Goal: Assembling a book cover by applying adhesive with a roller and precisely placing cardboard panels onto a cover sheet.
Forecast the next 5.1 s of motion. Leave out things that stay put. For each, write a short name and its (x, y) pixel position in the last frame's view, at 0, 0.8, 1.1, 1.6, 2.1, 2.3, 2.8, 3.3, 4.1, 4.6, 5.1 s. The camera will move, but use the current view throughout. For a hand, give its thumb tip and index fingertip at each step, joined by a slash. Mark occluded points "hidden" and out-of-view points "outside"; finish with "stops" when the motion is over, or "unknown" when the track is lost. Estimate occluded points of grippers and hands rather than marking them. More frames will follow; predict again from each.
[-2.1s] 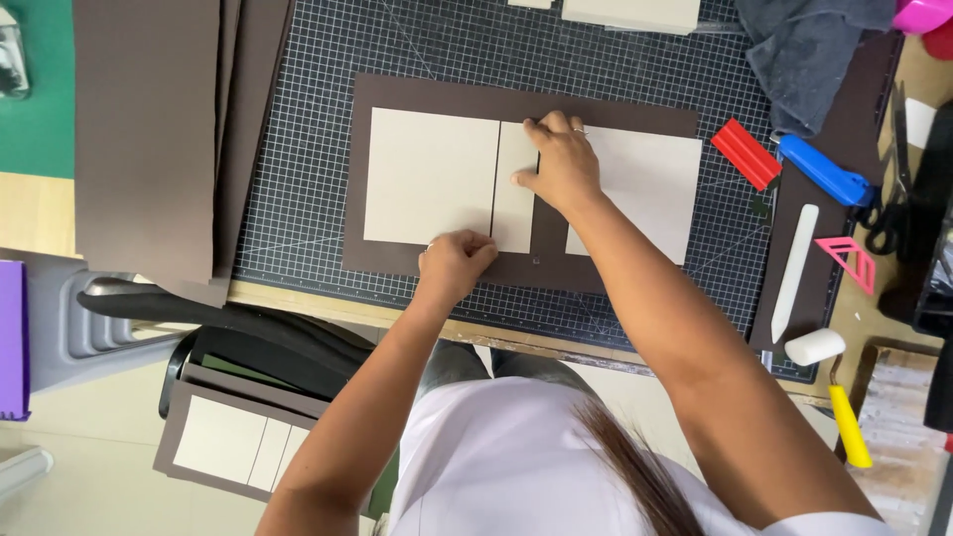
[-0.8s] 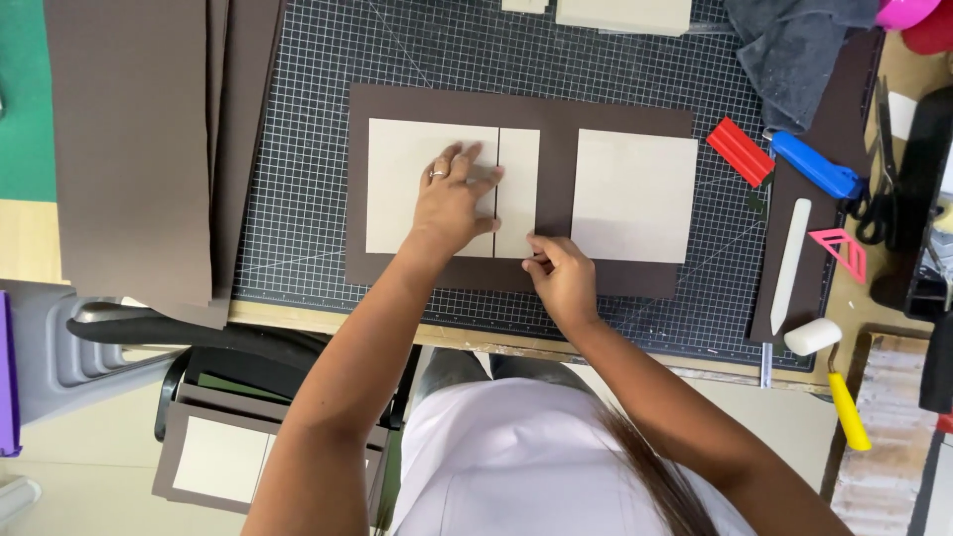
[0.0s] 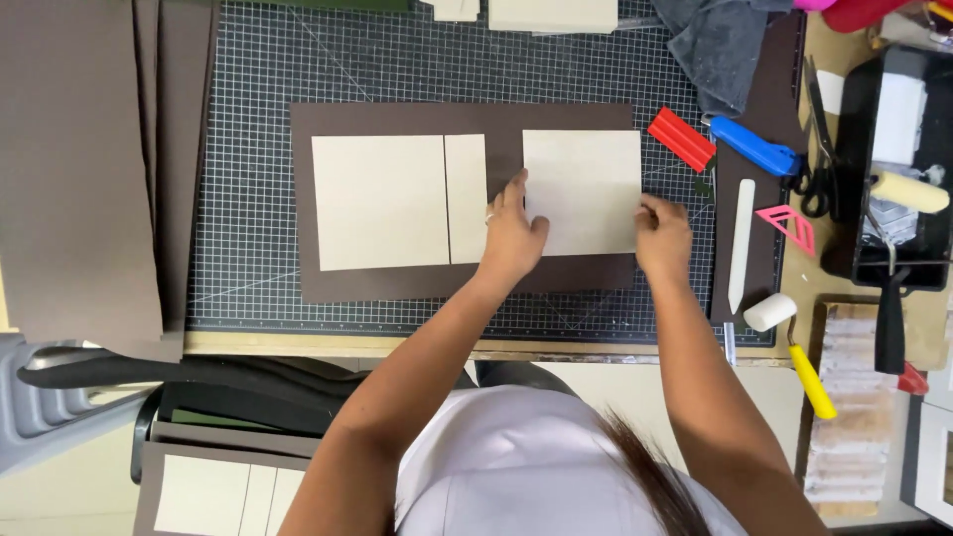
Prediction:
square cream cardboard panel: (582, 192) (609, 196) (622, 215) (632, 281) (613, 289) (638, 281) (654, 273) (679, 270) (564, 184) (557, 201) (555, 200)
left hand: (534, 224)/(520, 176) (524, 221)/(530, 186) (534, 218)/(541, 188) (576, 236)/(582, 219) (573, 223)/(572, 215) (583, 225)/(579, 220) (592, 232)/(582, 232) (606, 222)/(607, 224) (484, 214)/(486, 186) (490, 218)/(490, 195) (493, 214)/(492, 189)
right hand: (640, 213)/(641, 200) (680, 221)/(682, 207) (699, 215)/(698, 210) (683, 295)/(685, 290) (680, 325)/(681, 309) (716, 313)/(734, 296) (718, 302)/(733, 294) (746, 296)/(757, 287) (626, 216)/(632, 196) (614, 233)/(614, 211) (612, 231)/(613, 209)

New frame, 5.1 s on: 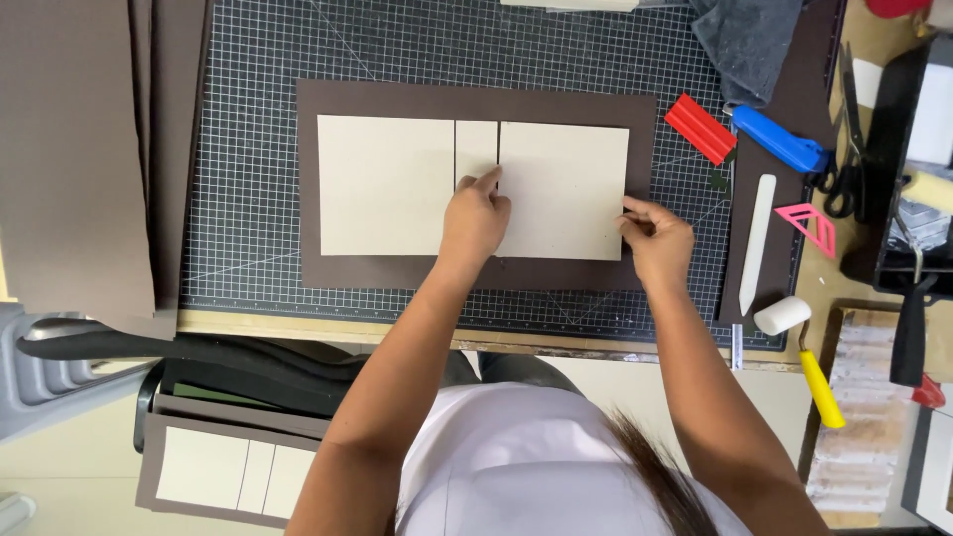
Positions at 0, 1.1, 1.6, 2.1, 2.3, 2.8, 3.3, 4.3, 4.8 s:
left hand: (497, 203)/(497, 176) (496, 203)/(498, 176) (496, 201)/(498, 177) (493, 204)/(496, 178) (492, 207)/(496, 178) (492, 208)/(496, 174) (493, 209)/(497, 174) (503, 260)/(500, 180) (500, 259)/(500, 178)

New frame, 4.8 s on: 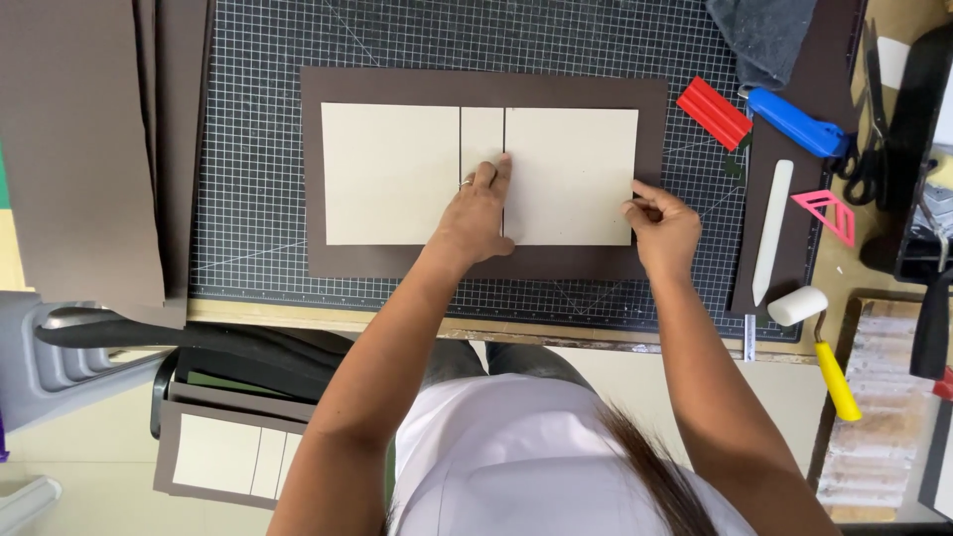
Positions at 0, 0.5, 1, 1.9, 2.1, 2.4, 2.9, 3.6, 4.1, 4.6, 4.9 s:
left hand: (504, 247)/(505, 164) (503, 247)/(505, 164) (494, 224)/(503, 162) (495, 225)/(503, 163) (495, 224)/(503, 163) (496, 224)/(504, 162) (498, 222)/(504, 160) (502, 214)/(503, 160) (493, 226)/(493, 197) (489, 228)/(491, 198) (496, 234)/(495, 203)
right hand: (627, 208)/(632, 185) (626, 209)/(631, 186) (626, 208)/(630, 185) (626, 209)/(629, 184) (626, 208)/(630, 184) (626, 208)/(629, 184) (626, 207)/(629, 185) (617, 198)/(629, 167) stops

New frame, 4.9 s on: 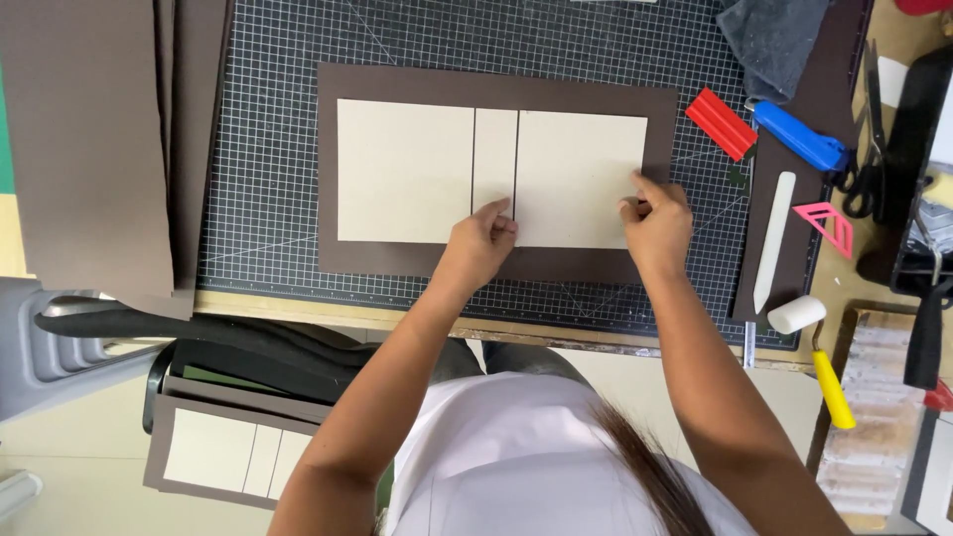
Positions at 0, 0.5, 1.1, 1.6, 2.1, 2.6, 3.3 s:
left hand: (509, 236)/(508, 206) (514, 234)/(514, 201) (517, 247)/(514, 202) (521, 242)/(520, 216) (520, 240)/(519, 215) (522, 242)/(519, 213) (513, 241)/(516, 230)
right hand: (625, 206)/(637, 176) (539, 158)/(522, 131) (533, 147)/(525, 116) (528, 144)/(524, 112) (527, 143)/(525, 115) (527, 143)/(525, 115) (536, 149)/(525, 120)

